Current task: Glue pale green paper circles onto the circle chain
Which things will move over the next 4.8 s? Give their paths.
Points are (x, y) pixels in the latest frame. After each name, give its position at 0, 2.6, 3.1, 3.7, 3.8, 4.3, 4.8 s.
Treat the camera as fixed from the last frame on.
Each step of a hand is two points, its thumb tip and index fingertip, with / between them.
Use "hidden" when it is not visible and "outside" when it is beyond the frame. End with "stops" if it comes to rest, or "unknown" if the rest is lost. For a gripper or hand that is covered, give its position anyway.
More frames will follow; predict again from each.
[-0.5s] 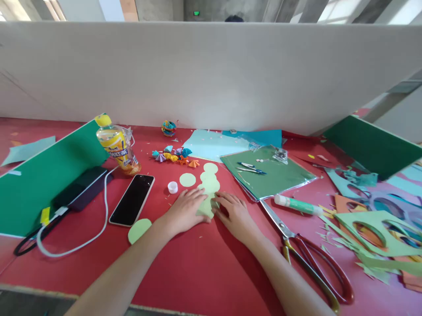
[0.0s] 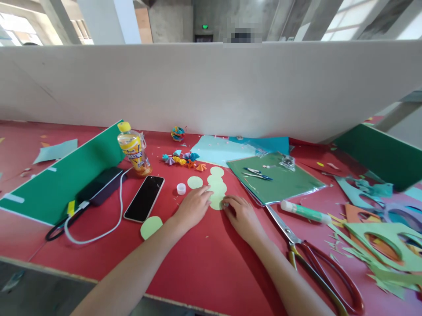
green and white glue stick: (305, 212) (298, 208) (286, 264) (274, 278) (276, 282) (265, 292) (288, 294)
stack of pale green paper circles: (151, 227) (218, 218) stops
left hand: (208, 200)/(214, 194) (224, 219)/(223, 227) (272, 286)/(252, 246) (252, 292)/(250, 291) (244, 274)/(243, 268) outside (211, 259)/(247, 270)
right hand: (226, 206)/(221, 205) (300, 210)/(294, 200) (278, 250)/(278, 241) (266, 261)/(274, 259) (256, 256)/(272, 261) (244, 284)/(240, 277) (294, 262)/(270, 261)

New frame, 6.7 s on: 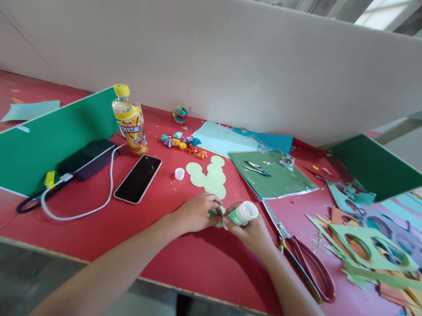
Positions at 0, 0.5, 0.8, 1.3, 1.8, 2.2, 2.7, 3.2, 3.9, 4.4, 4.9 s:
green and white glue stick: (241, 215) (239, 216) (262, 202) (290, 203) (288, 201) (287, 203) (259, 199) (242, 219) (232, 224) (273, 211) (278, 209)
left hand: (222, 220)/(222, 218) (218, 221)/(224, 219) (217, 219)/(223, 217) (224, 233)/(233, 220) (224, 226)/(223, 225) (222, 224)/(221, 227) (220, 223)/(220, 226) (221, 227)/(221, 226) (213, 224)/(220, 229) (214, 226)/(218, 225) (222, 231)/(230, 224)
right hand: (224, 217)/(229, 218) (223, 219)/(227, 218) (239, 202)/(244, 207) (274, 193)/(275, 198) (289, 190)/(279, 195) (281, 192)/(274, 198) (249, 205)/(250, 195) (231, 232)/(231, 223) (220, 236)/(220, 223) (248, 214)/(254, 208) (254, 210)/(257, 207)

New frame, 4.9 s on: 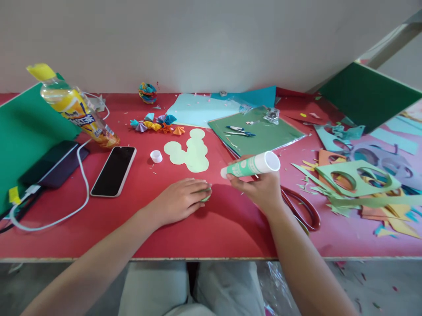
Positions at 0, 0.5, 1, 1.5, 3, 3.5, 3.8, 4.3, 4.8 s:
green and white glue stick: (250, 167) (249, 166) (243, 167) (227, 187) (262, 162) (255, 165) (254, 166) (242, 171) (235, 184)
left hand: (203, 202)/(212, 194) (203, 209)/(212, 187) (202, 204)/(204, 205) (207, 199)/(206, 198) (203, 209)/(208, 204) (217, 221)/(220, 196) (200, 201)/(207, 194) (202, 206)/(202, 202) (206, 200)/(204, 202)
right hand: (228, 174)/(230, 171) (228, 174)/(233, 171) (223, 177)/(228, 177) (217, 201)/(215, 195) (237, 171)/(243, 165) (231, 174)/(237, 171) (230, 175)/(236, 170) (223, 183)/(227, 183) (222, 198)/(219, 191)

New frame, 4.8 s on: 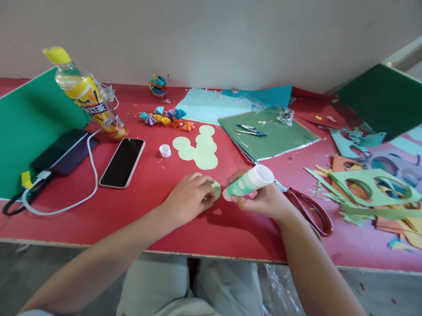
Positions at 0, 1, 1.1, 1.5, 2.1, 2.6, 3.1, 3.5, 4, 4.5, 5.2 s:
green and white glue stick: (247, 183) (219, 198) (222, 195) (265, 176) (271, 163) (270, 164) (239, 203) (225, 209) (233, 192) (260, 172) (259, 170)
left hand: (214, 197)/(212, 200) (208, 192)/(215, 190) (209, 192)/(214, 191) (216, 196)/(215, 193) (212, 203)/(214, 197) (212, 199)/(213, 202) (213, 196)/(217, 196) (212, 192)/(216, 191) (212, 192)/(216, 192) (223, 205)/(217, 193) (216, 205)/(217, 200)
right hand: (233, 196)/(230, 189) (212, 207)/(208, 195) (215, 205)/(211, 197) (237, 187)/(241, 184) (254, 172)/(250, 169) (259, 171)/(251, 161) (222, 215)/(224, 198) (213, 212)/(210, 200) (221, 199)/(229, 195) (233, 178)/(247, 184) (235, 177)/(247, 180)

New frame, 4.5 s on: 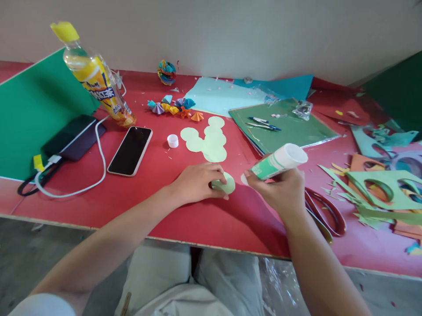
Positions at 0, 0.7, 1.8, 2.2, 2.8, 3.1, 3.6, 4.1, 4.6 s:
green and white glue stick: (274, 165) (273, 163) (258, 177) (257, 176) (262, 173) (260, 176) (240, 202) (271, 178) (277, 173)
stack of pale green paper circles: (224, 183) (221, 186) (221, 187) stops
left hand: (230, 197)/(225, 185) (223, 197)/(225, 192) (228, 192)/(225, 190) (228, 199)/(228, 197) (230, 201)/(223, 193) (228, 195)/(224, 193) (218, 189)/(224, 190) (219, 189)/(223, 191) (226, 203)/(226, 192)
right hand: (244, 171)/(257, 177) (246, 170)/(258, 173) (236, 188)/(245, 187) (235, 187)/(246, 185) (238, 184)/(248, 184) (236, 190)/(246, 189) (225, 213)/(221, 198) (242, 187)/(249, 179) (245, 179)/(257, 169)

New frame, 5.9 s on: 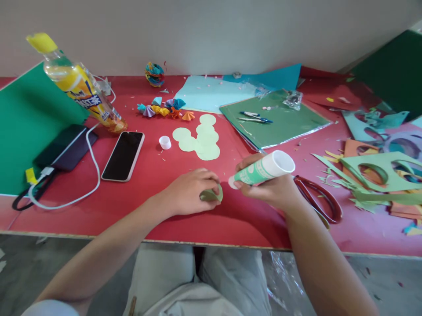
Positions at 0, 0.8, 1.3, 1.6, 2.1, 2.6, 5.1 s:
green and white glue stick: (260, 170) (230, 215) (285, 178) (276, 174) (274, 174) (276, 171) hidden
left hand: (220, 202)/(218, 198) (213, 196)/(217, 196) (214, 200)/(217, 197) (225, 209)/(219, 196) (225, 215)/(219, 197) (216, 212)/(219, 197) (215, 193)/(214, 194)
right hand: (235, 182)/(242, 176) (215, 218)/(212, 210) (241, 188)/(254, 177) (240, 184)/(249, 173) (240, 184)/(249, 174) (241, 182)/(252, 171) unknown

